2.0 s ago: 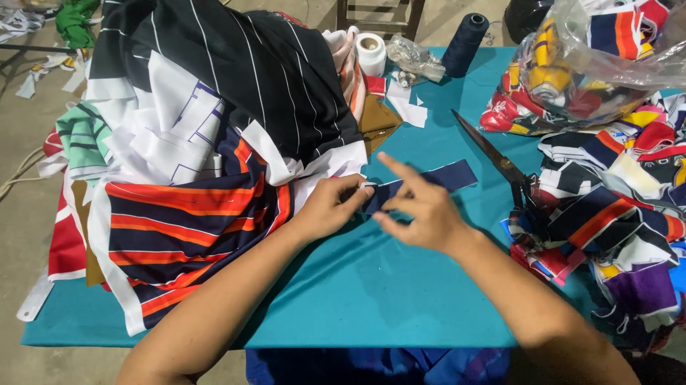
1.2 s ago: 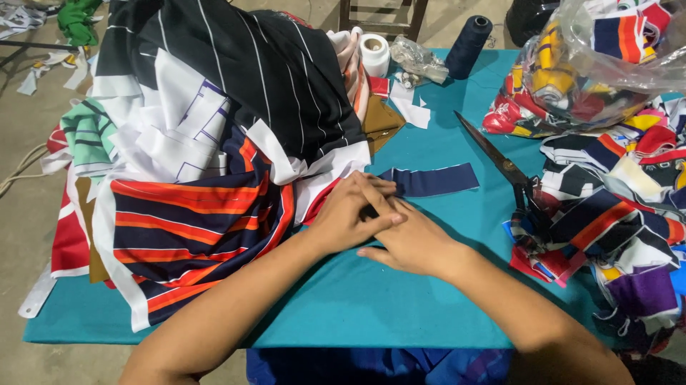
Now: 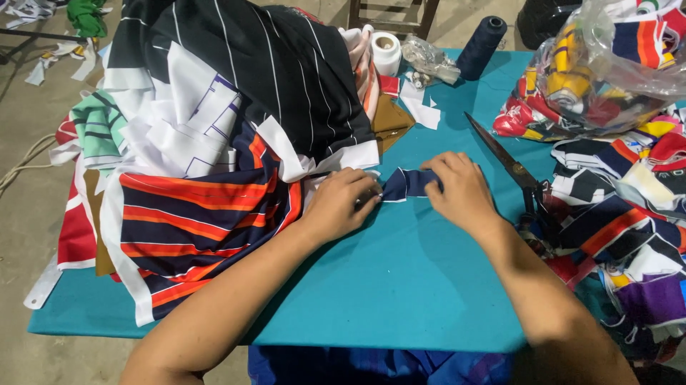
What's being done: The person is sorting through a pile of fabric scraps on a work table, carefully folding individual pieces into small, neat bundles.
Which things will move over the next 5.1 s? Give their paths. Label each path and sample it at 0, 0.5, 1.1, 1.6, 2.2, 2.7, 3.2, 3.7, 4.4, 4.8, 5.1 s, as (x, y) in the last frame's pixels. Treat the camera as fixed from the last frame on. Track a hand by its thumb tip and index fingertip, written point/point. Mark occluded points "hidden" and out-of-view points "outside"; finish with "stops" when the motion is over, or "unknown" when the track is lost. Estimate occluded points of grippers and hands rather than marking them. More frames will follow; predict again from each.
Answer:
navy fabric strip with white edges: (422, 183) (428, 180) (434, 181) (431, 184) (432, 184) (433, 181) (424, 192) (396, 186) (386, 188) (394, 182) (397, 181)
left hand: (376, 199)/(378, 194) (353, 203)/(361, 212) (384, 202)/(387, 194) (379, 185)/(388, 181) (377, 184)/(383, 183) (381, 186)/(387, 190) (378, 188)/(387, 185) (347, 160)/(355, 152) (331, 145)/(337, 137) stops
right hand: (436, 184)/(427, 169) (411, 179)/(413, 168) (408, 186)/(407, 180) (387, 193)/(398, 181) (405, 177)/(399, 185) (392, 190)/(388, 186) (399, 189)/(404, 188) (411, 186)/(412, 180) (425, 219)/(417, 214) (433, 192)/(430, 200) (446, 210)/(441, 214)

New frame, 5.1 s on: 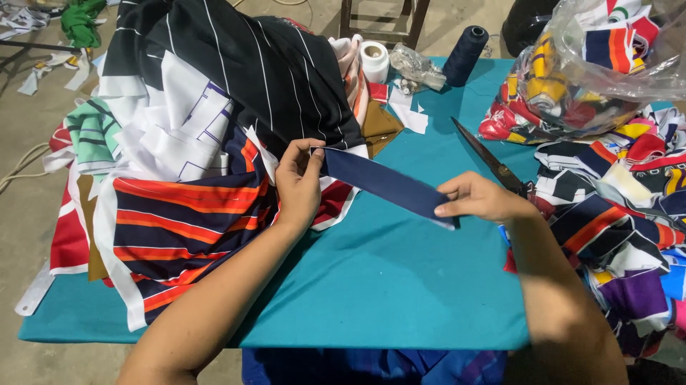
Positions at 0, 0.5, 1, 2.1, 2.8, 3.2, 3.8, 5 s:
navy fabric strip with white edges: (386, 184) (388, 165) (427, 175) (422, 198) (420, 200) (420, 199) (420, 198) (387, 216)
left hand: (320, 150)/(325, 143) (317, 148)/(321, 140) (370, 199)/(374, 195) (372, 224)/(378, 213) (377, 229)/(380, 218) (375, 233)/(379, 226) (369, 235)/(375, 225) (368, 216)/(368, 214)
right hand: (435, 212)/(431, 217) (444, 173)/(447, 174) (481, 143)/(480, 137) (478, 165)/(472, 159) (472, 165)/(468, 159) (470, 163)/(468, 158) (472, 162)/(470, 158) (379, 230)/(373, 224)

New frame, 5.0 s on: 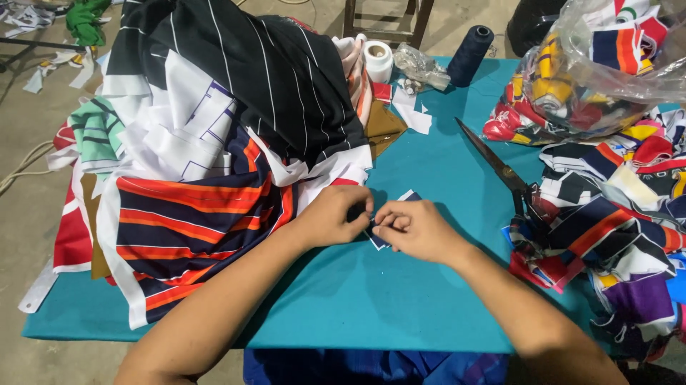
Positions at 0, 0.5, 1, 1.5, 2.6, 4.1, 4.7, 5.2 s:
navy fabric strip with white edges: (390, 217) (394, 223) (391, 217) (393, 194) (387, 210) (377, 203) (378, 203) (383, 200)
left hand: (371, 217)/(371, 215) (376, 234)/(372, 222) (382, 228)/(392, 219) (366, 195)/(372, 191) (371, 208)/(374, 199) (377, 194)/(380, 203) (376, 205)/(381, 207) (369, 196)/(374, 194)
right hand: (382, 231)/(375, 225) (407, 201)/(419, 188) (395, 211)/(399, 201) (419, 180)/(419, 170) (399, 205)/(393, 198) (379, 215)/(383, 211) (386, 209)/(389, 216) (399, 197)/(396, 198)

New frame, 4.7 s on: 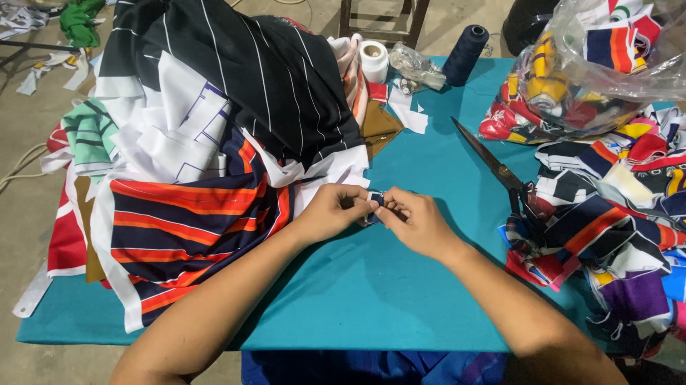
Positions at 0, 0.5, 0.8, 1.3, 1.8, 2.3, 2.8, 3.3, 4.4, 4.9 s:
navy fabric strip with white edges: (375, 203) (380, 200) (376, 204) (374, 206) (392, 213) (392, 215) (394, 212) (391, 212) (400, 207) (399, 207)
left hand: (373, 205)/(379, 207) (367, 196)/(371, 195) (371, 200)/(374, 200) (369, 200)/(375, 208) (379, 217)/(384, 214) (381, 217)/(393, 200) (378, 212)/(378, 211) (368, 212)/(369, 205) (379, 225)/(391, 212) (377, 228)/(383, 220)
right hand: (383, 209)/(386, 216) (396, 197)/(394, 198) (384, 209)/(381, 205) (383, 211)/(376, 209) (384, 222)/(382, 204) (391, 218)/(389, 215) (397, 212)/(398, 211) (399, 216)/(400, 213) (416, 197)/(413, 198) (413, 199)/(414, 198)

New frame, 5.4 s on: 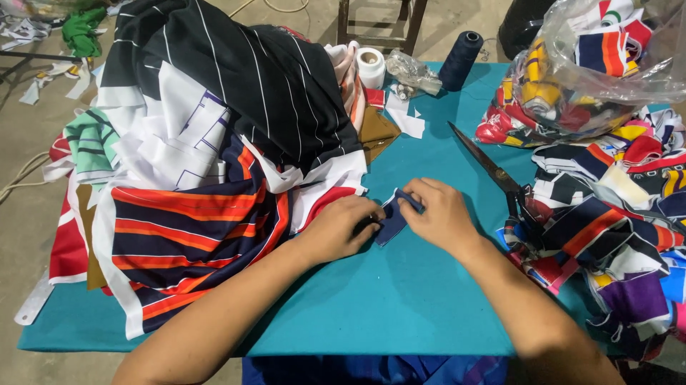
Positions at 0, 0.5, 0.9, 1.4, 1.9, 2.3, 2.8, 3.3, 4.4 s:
navy fabric strip with white edges: (393, 216) (382, 220) (384, 226) (378, 208) (383, 212) (383, 213) (384, 213) (383, 214) (377, 203)
left hand: (375, 226)/(380, 224) (373, 214)/(374, 210) (374, 228)/(380, 210) (369, 213)/(374, 206) (374, 219)/(379, 208) (375, 221)/(381, 205) (374, 218)/(377, 209) (375, 219)/(375, 209) (370, 209)/(374, 207)
right hand: (405, 198)/(407, 199) (377, 231)/(379, 228) (391, 217)/(391, 211) (390, 207)/(382, 198) (388, 213)/(382, 211) (386, 216)/(382, 211) (386, 210)/(382, 210) (386, 216)/(394, 214) (385, 206)/(396, 204)

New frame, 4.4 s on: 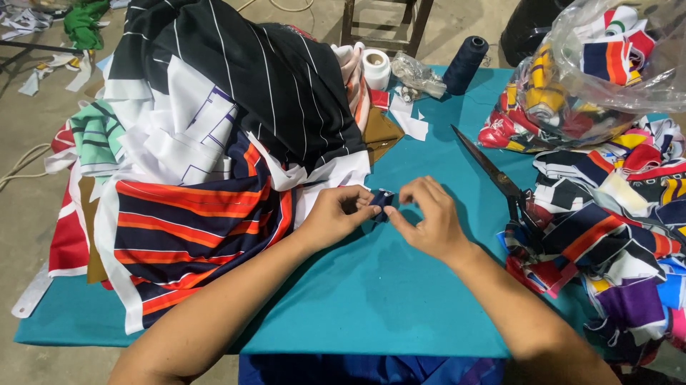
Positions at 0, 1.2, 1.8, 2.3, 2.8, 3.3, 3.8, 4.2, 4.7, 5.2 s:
navy fabric strip with white edges: (381, 203) (379, 205) (388, 207) (387, 207) (391, 207) (383, 215) (383, 220) (385, 212) (383, 212) (382, 207)
left hand: (373, 210)/(377, 207) (379, 215)/(379, 208) (380, 210)/(384, 206) (383, 218)/(388, 213) (387, 209)/(376, 176) (374, 209)/(378, 206) (375, 219)/(380, 211) (380, 219)/(384, 206) (371, 203)/(382, 200) (377, 209)/(377, 197)
right hand: (389, 207)/(399, 205) (393, 213)/(381, 220) (396, 205)/(387, 199) (398, 201)/(376, 192) (394, 209)/(396, 167) (383, 227)/(379, 202) (386, 222)/(383, 210) (386, 216)/(385, 206) (395, 214)/(386, 209) (388, 216)/(384, 197)

